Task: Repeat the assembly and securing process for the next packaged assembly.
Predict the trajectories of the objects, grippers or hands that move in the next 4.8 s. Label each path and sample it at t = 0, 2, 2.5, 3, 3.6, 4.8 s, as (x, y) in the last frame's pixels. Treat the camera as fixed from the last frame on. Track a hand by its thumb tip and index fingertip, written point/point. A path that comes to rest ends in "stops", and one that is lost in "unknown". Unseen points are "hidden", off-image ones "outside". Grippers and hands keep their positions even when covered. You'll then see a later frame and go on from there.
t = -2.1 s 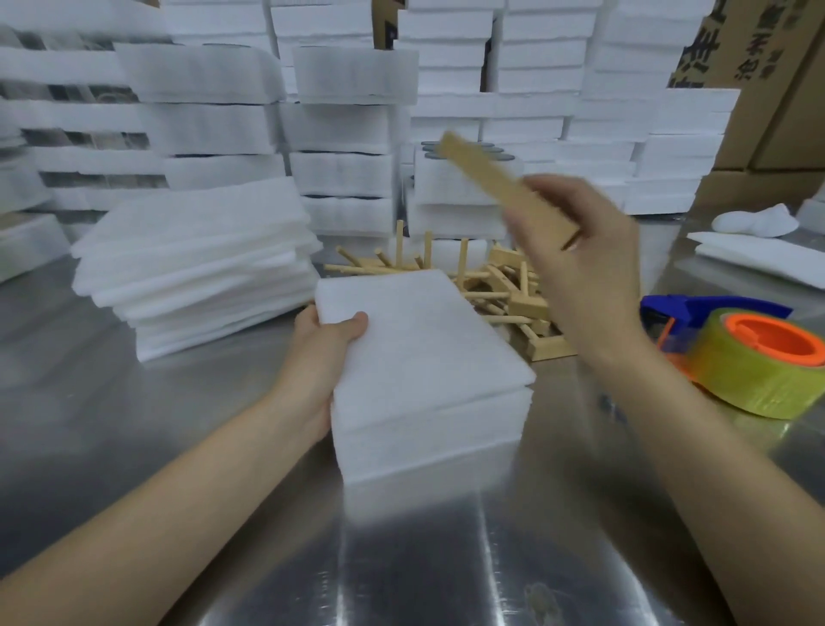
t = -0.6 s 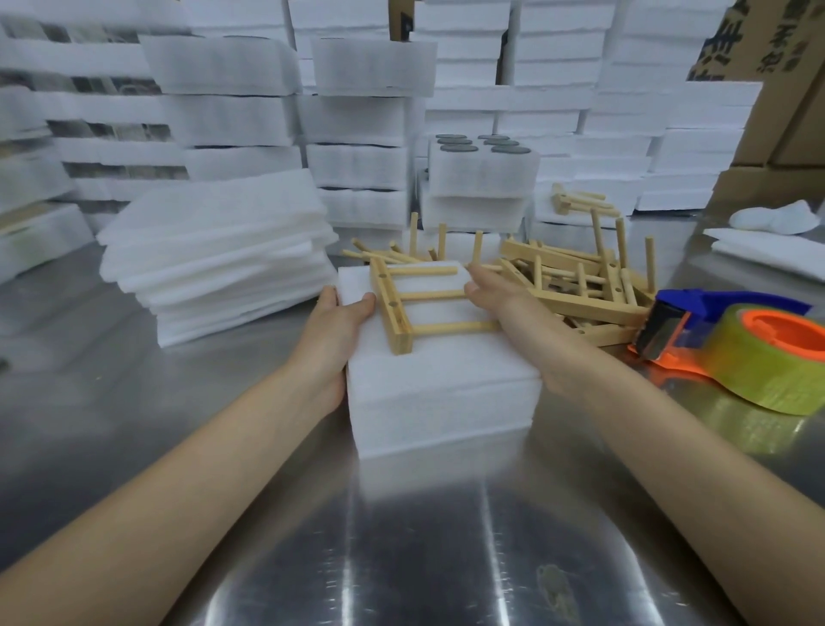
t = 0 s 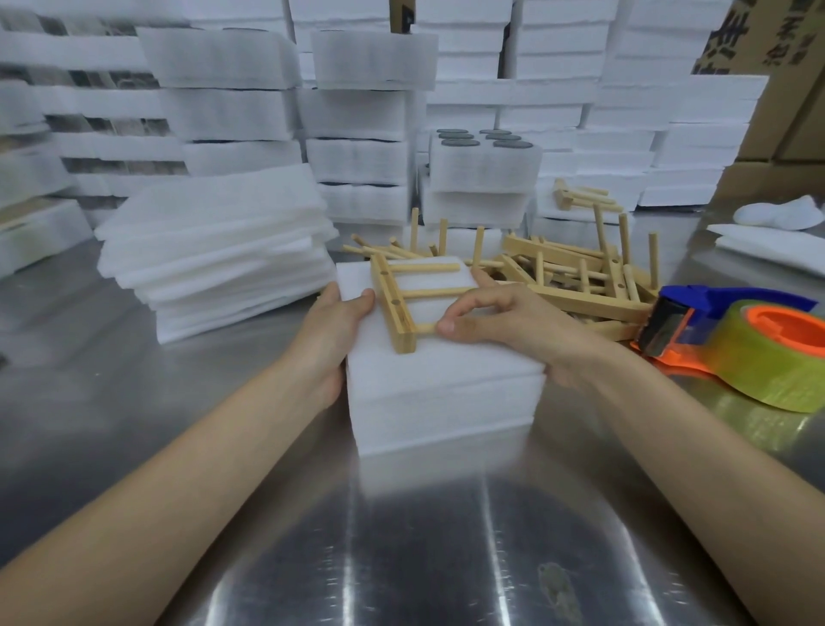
blue and orange tape dispenser: (744, 339) hidden (555, 217) (531, 229) (578, 225) (542, 270)

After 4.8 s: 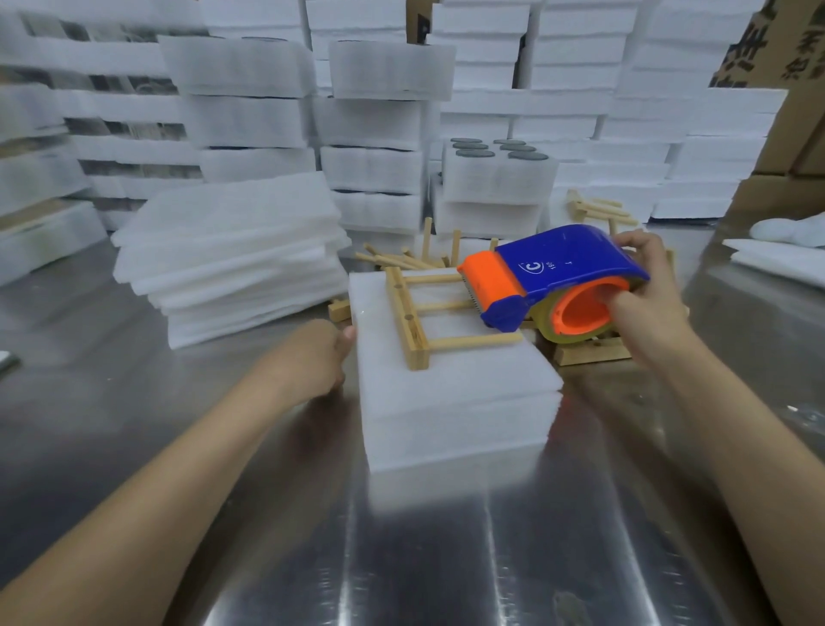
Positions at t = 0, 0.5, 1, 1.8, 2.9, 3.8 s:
wooden three-peg rack: (429, 312) (429, 312) (429, 312) (429, 312) (429, 312) (406, 319)
foam block with cover sheet: (454, 374) (454, 374) (454, 374) (454, 374) (379, 353) (393, 371)
blue and orange tape dispenser: (557, 284) (558, 286) (560, 285) (564, 289) (539, 291) (688, 322)
left hand: (345, 343)/(331, 373) (352, 330)/(345, 337) (345, 325)/(347, 338) (346, 352)/(352, 358) (459, 465)/(464, 481) (429, 270)/(412, 247)
right hand: (578, 279)/(608, 239) (577, 279)/(608, 241) (578, 281)/(609, 242) (579, 281)/(608, 241) (551, 310)/(576, 256) (712, 343)/(752, 241)

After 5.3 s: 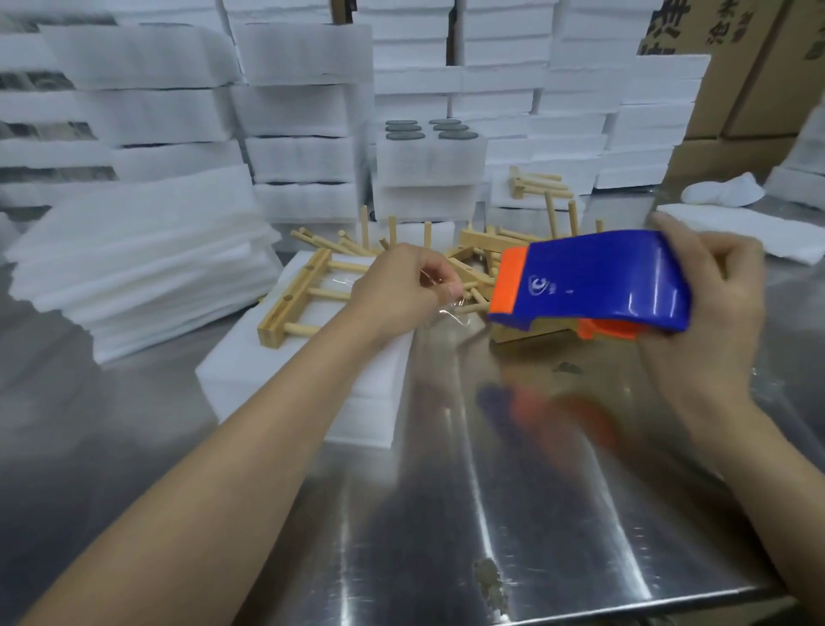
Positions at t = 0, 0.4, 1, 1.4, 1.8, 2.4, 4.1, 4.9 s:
wooden three-peg rack: (312, 297) (312, 297) (312, 297) (312, 297) (312, 297) (312, 297) (354, 279) (474, 153)
foam block with cover sheet: (303, 359) (303, 359) (303, 359) (303, 359) (303, 359) (303, 359) (370, 321) (462, 209)
blue and orange tape dispenser: (593, 287) (719, 295) (699, 320) stops
left hand: (459, 286)/(460, 295) (446, 286)/(444, 297) (450, 266)/(450, 293) (461, 250)/(465, 281) (463, 249)/(463, 302) (459, 262)/(418, 256) (261, 268)/(305, 288) unknown
right hand: (594, 301)/(655, 212) (762, 291)/(776, 301) (617, 252)/(620, 211) (462, 311)/(462, 268) (456, 307)/(469, 277) (454, 325)/(464, 300) unknown

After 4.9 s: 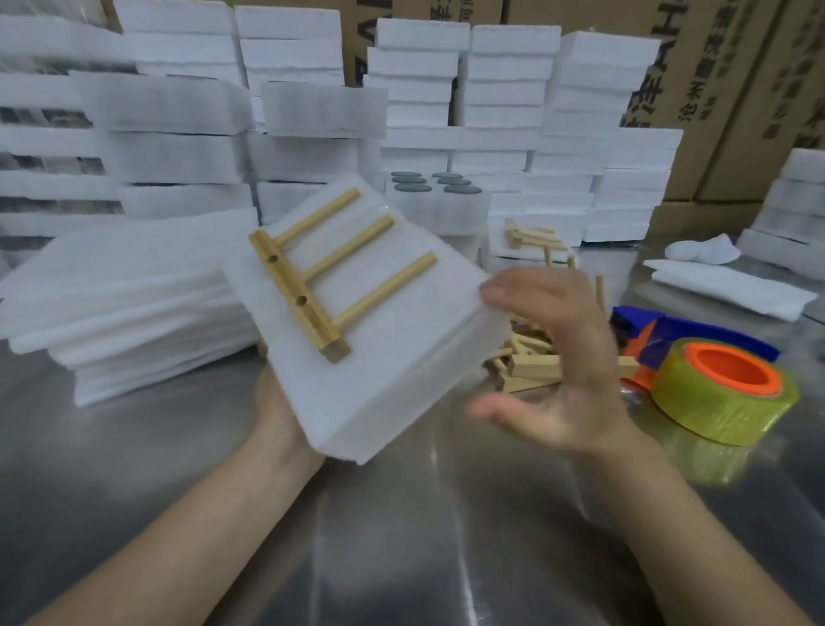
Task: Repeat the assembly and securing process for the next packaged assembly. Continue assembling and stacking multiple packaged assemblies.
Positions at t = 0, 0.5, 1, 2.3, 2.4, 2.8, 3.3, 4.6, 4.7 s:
wooden three-peg rack: (486, 215) (585, 124) (546, 179) (544, 191) stops
foam block with cover sheet: (475, 269) (549, 188) (530, 204) (539, 217) stops
foam block with six glass cups: (441, 204) (441, 204) (441, 204) (425, 177) (437, 265) (392, 432) (408, 488) stops
white foam sheet: (129, 252) (129, 252) (129, 252) (129, 252) (129, 252) (129, 252) (153, 248) (412, 371) (411, 372)

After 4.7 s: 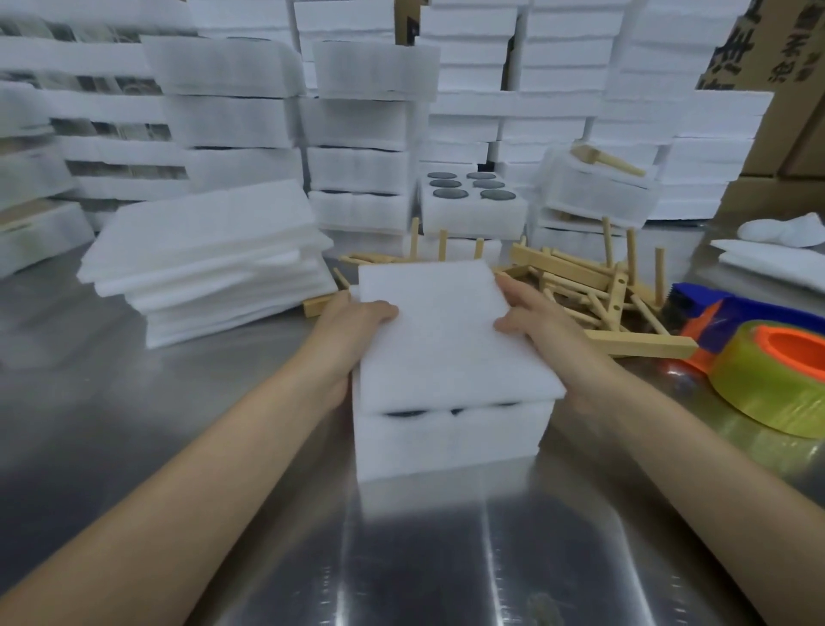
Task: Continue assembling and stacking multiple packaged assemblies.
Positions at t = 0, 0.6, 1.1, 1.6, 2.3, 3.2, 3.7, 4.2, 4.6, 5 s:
white foam sheet: (451, 338) (448, 345) (444, 342) (443, 347) (455, 368) (455, 368) (455, 368) (431, 367) (433, 356) (428, 354)
wooden three-peg rack: (324, 301) (324, 301) (324, 301) (324, 301) (328, 301) (355, 189) (437, 329) (433, 330) (428, 320) (429, 323)
left hand: (391, 309)/(398, 301) (393, 302)/(357, 260) (385, 298)/(368, 280) (291, 262)/(302, 247) (273, 315)/(245, 214) (296, 301)/(242, 211) (358, 273)/(362, 276) (391, 312)/(400, 293) (377, 300)/(388, 288) (370, 296)/(371, 291)
right hand: (496, 318)/(481, 285) (481, 327)/(485, 287) (476, 327)/(480, 280) (481, 327)/(446, 311) (344, 286)/(335, 272) (396, 180)/(379, 182) (422, 261)/(446, 295) (446, 431)/(403, 341) (436, 421)/(399, 322) (420, 417)/(390, 323)

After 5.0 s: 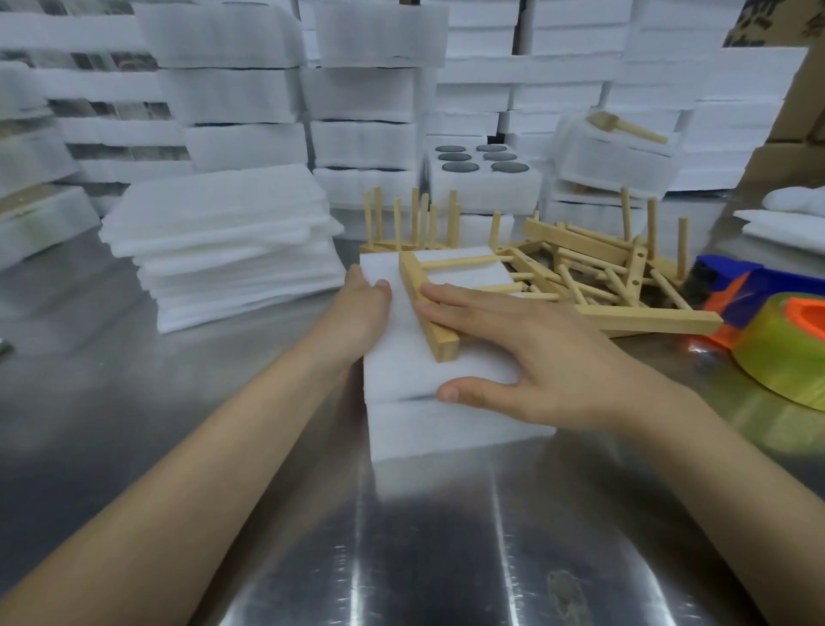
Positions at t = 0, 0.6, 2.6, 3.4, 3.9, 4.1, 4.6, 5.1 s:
blue and orange tape dispenser: (771, 328) (771, 328) hidden hidden outside outside (762, 182) (636, 194)
white foam sheet: (441, 333) (456, 331) (478, 323) stops
wooden three-peg rack: (651, 318) (651, 318) (651, 318) (689, 290) (718, 268) (691, 251) (755, 338) (755, 338)
right hand: (436, 397)/(402, 301) (493, 286)/(494, 249) unknown

